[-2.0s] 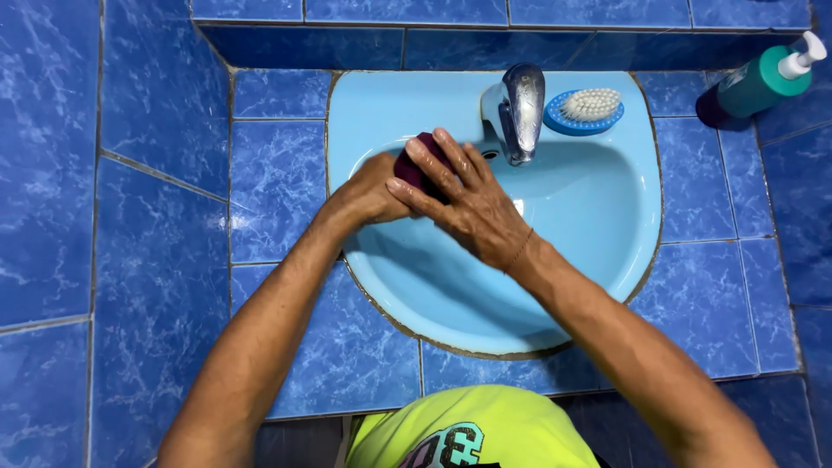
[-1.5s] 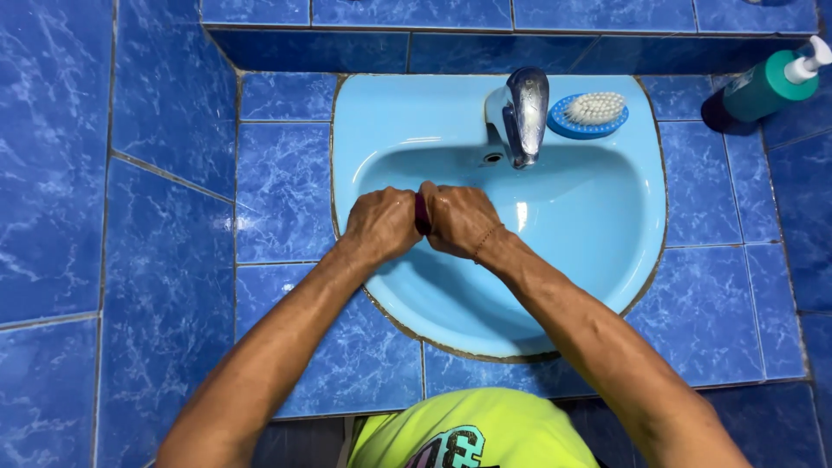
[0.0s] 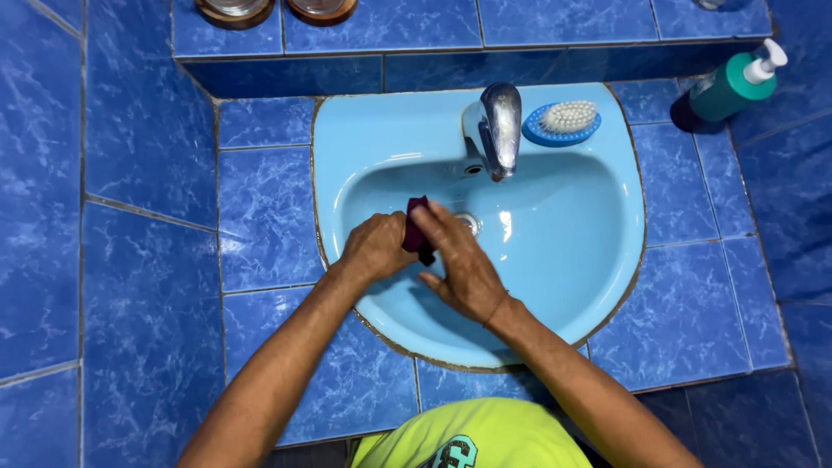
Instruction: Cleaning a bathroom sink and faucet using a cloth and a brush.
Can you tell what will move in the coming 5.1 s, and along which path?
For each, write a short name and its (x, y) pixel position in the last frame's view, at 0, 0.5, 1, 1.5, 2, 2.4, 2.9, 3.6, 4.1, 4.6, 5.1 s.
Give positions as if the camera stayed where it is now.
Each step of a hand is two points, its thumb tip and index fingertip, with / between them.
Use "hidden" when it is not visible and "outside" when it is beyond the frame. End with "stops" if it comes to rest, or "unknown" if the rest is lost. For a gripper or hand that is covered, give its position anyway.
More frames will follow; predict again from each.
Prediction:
dark maroon cloth: (417, 229) (479, 272) (505, 255) (495, 275) (495, 275) (495, 275) (495, 275) (495, 275) (495, 275) (502, 264) (531, 240)
chrome faucet lever: (502, 124) (502, 124) (502, 119) (503, 115) (503, 121) (503, 121) (503, 121) (503, 121) (503, 121) (503, 121) (503, 107)
left hand: (416, 259)/(402, 238) (451, 318)/(456, 263) (482, 279)/(484, 248) (495, 234)/(497, 215) (458, 218)/(474, 224) (443, 155)/(474, 160) (460, 129)/(479, 146) (420, 178)/(429, 200) (468, 191)/(482, 192) (494, 209)/(497, 203) (557, 159)/(555, 120)
right hand: (422, 279)/(430, 207) (518, 214)/(512, 196) (495, 171)/(500, 141) (502, 155)/(501, 130) (517, 218)/(491, 219) (544, 174)/(487, 170) (547, 162)/(483, 162) (488, 195)/(445, 205) (490, 205)/(468, 199) (492, 234)/(490, 213) (502, 226)/(509, 218)

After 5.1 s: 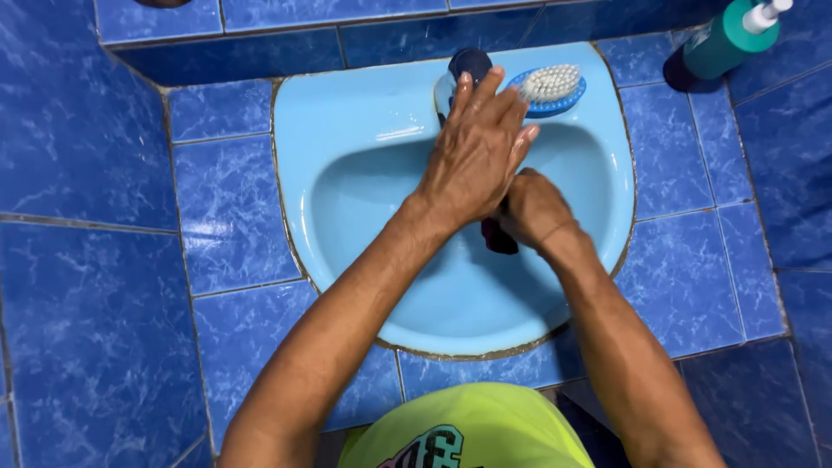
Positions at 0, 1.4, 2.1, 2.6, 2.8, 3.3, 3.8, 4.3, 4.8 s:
dark maroon cloth: (499, 234) (496, 228) (499, 209) (450, 257) (473, 231) (432, 240) (458, 257) (472, 265) (473, 265)
chrome faucet lever: (471, 81) (473, 103) stops
left hand: (532, 136)/(528, 92) (443, 271)/(439, 234) (450, 217)/(453, 230) (430, 208)/(432, 209) (444, 204)/(461, 210) (453, 247)/(454, 237) (451, 282)/(441, 265) (454, 282)/(451, 264) (466, 265)/(462, 244)
right hand: (482, 209)/(489, 199) (485, 230)/(499, 214) (500, 210)/(511, 197) (466, 275)/(474, 263) (498, 200)/(498, 206) (481, 253)/(458, 203) (462, 266)/(461, 240) (446, 244)/(447, 224) (469, 203)/(464, 206)

